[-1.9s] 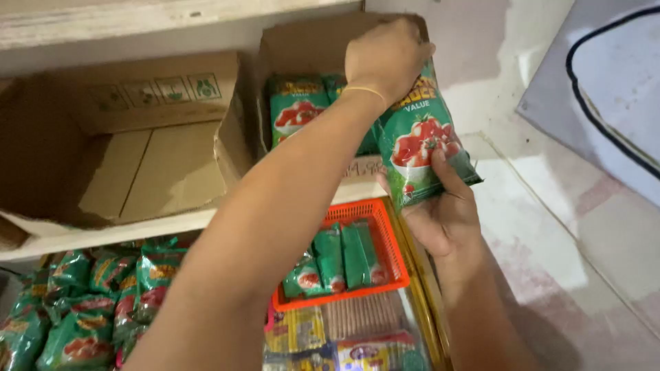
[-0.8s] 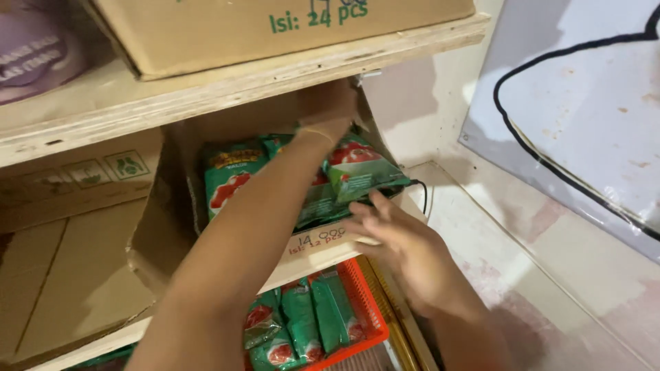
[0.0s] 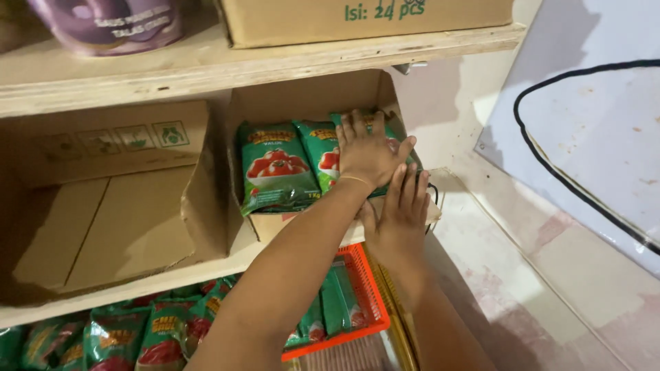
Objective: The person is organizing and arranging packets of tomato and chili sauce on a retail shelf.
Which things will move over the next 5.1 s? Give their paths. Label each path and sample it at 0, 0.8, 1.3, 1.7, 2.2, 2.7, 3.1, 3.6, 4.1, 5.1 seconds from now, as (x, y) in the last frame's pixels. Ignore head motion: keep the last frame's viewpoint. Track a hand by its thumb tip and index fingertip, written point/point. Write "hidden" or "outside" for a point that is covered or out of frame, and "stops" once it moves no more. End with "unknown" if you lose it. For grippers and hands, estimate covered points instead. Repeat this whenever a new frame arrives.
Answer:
green tomato sauce packet: (376, 149) (330, 189) stops
green tomato sauce packet: (342, 299) (342, 299) (339, 286) (308, 312) outside outside outside outside outside outside
left hand: (412, 140)/(376, 112) outside/(298, 335) outside/(298, 338) (285, 339)/(291, 334) outside outside/(284, 361) outside outside (308, 364)/(295, 338) outside
right hand: (364, 205)/(403, 169) (322, 333)/(345, 288) (343, 301)/(357, 276) (332, 328)/(320, 322) outside outside outside/(331, 358) outside/(328, 366) outside/(317, 365) (282, 368)/(305, 331)

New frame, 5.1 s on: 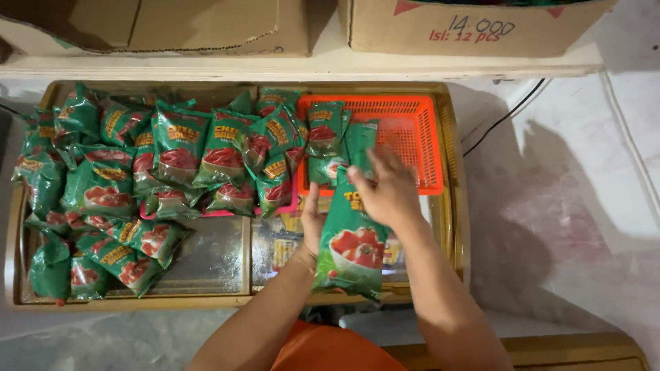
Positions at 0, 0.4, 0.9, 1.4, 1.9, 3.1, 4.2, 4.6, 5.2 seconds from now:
green tomato sauce packet: (355, 235) (351, 223) (350, 221) (367, 219) (344, 247) (372, 216) (367, 193) (380, 186) (402, 60)
left hand: (312, 184)/(361, 192) (297, 189)/(327, 176) (325, 174)/(342, 172) (341, 174)/(352, 168) (409, 215)/(389, 173) (348, 151)/(330, 125) (355, 184)/(363, 186) (359, 171)/(363, 169) outside
right hand: (352, 169)/(372, 148) (288, 235)/(304, 180) (428, 175)/(399, 164) (425, 174)/(384, 157) (418, 159)/(372, 139) (422, 165)/(370, 150) (428, 132)/(390, 135) (460, 120)/(378, 116) (413, 121)/(402, 99)

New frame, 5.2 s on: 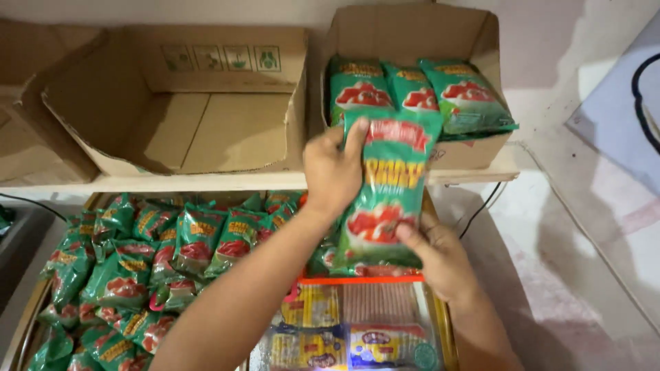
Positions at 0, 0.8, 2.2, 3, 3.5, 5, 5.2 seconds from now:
green tomato sauce packet: (384, 191) (416, 92) (407, 129) stops
green tomato sauce packet: (357, 239) (357, 239) (360, 245) (346, 286) (333, 340) (341, 311) (345, 303)
left hand: (363, 122)/(360, 139) (447, 47)/(414, 49) (357, 303)/(353, 277) (329, 259)/(348, 259) (313, 286)/(335, 264) (399, 324)/(372, 286) (352, 265)/(346, 262)
right hand: (400, 232)/(391, 213) (425, 129)/(431, 114) (361, 275)/(368, 276) (336, 282)/(334, 271) (313, 305)/(324, 262) (381, 284)/(332, 272) (360, 280)/(358, 267)

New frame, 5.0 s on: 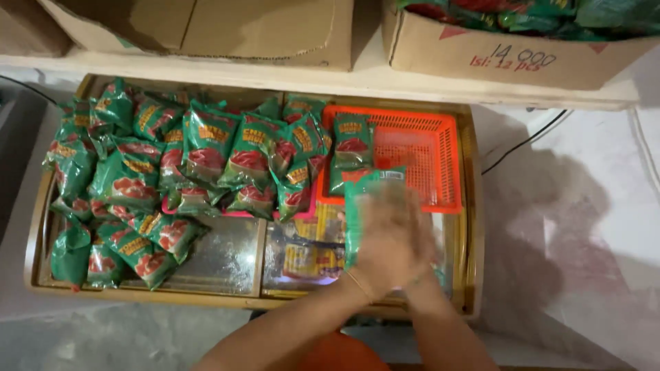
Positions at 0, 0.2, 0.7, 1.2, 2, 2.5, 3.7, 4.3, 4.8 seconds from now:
green tomato sauce packet: (373, 222) (372, 214) (370, 223) (359, 210) (424, 212) (411, 231) (396, 252) (409, 236) (411, 238)
left hand: (432, 239)/(406, 200) (385, 177)/(373, 174) (361, 197)/(379, 201) (338, 207)/(367, 200) (405, 220)/(406, 213) (463, 299)/(469, 280) (415, 174)/(391, 184) (414, 182)/(395, 190) (420, 181)/(408, 178)
right hand: (415, 199)/(361, 182) (389, 193)/(385, 181) (381, 191)/(396, 167) (396, 210)/(362, 215) (462, 207)/(428, 184) (428, 210)/(391, 194) (432, 220)/(380, 208) (435, 225)/(394, 207) (447, 222)/(390, 203)

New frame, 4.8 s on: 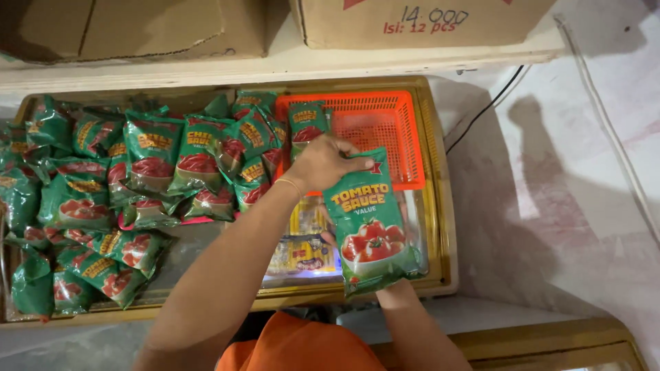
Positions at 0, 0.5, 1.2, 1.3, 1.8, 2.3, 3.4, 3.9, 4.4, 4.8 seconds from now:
green tomato sauce packet: (369, 222) (374, 231) (387, 217) (396, 205) (465, 113) outside outside outside outside outside
left hand: (371, 164)/(362, 163) (380, 172)/(371, 175) (369, 124)/(374, 140) (356, 99)/(375, 116) (413, 7)/outside (407, 18)/outside (411, 22)/outside outside outside outside
right hand: (402, 202)/(344, 190) (414, 213)/(362, 193) (438, 200)/(372, 181) (450, 189)/(384, 166) (548, 90)/(460, 51) outside outside outside outside outside

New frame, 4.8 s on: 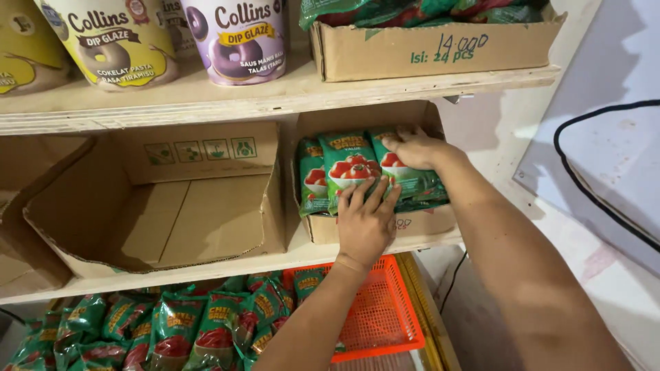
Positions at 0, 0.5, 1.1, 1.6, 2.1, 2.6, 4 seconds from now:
green tomato sauce packet: (324, 342) (324, 342) (324, 342) (321, 337) (325, 313) (336, 329) outside
left hand: (391, 211)/(398, 185) (400, 222)/(402, 188) (353, 356)/(342, 345) outside/(324, 361) outside/(328, 339) (340, 345)/(326, 321) (318, 328)/(321, 327)
right hand: (384, 141)/(389, 130) (383, 137)/(397, 129) (357, 304)/(365, 312) (330, 345)/(341, 341) (337, 306)/(337, 313) (357, 307)/(353, 311) (391, 361)/(371, 347)

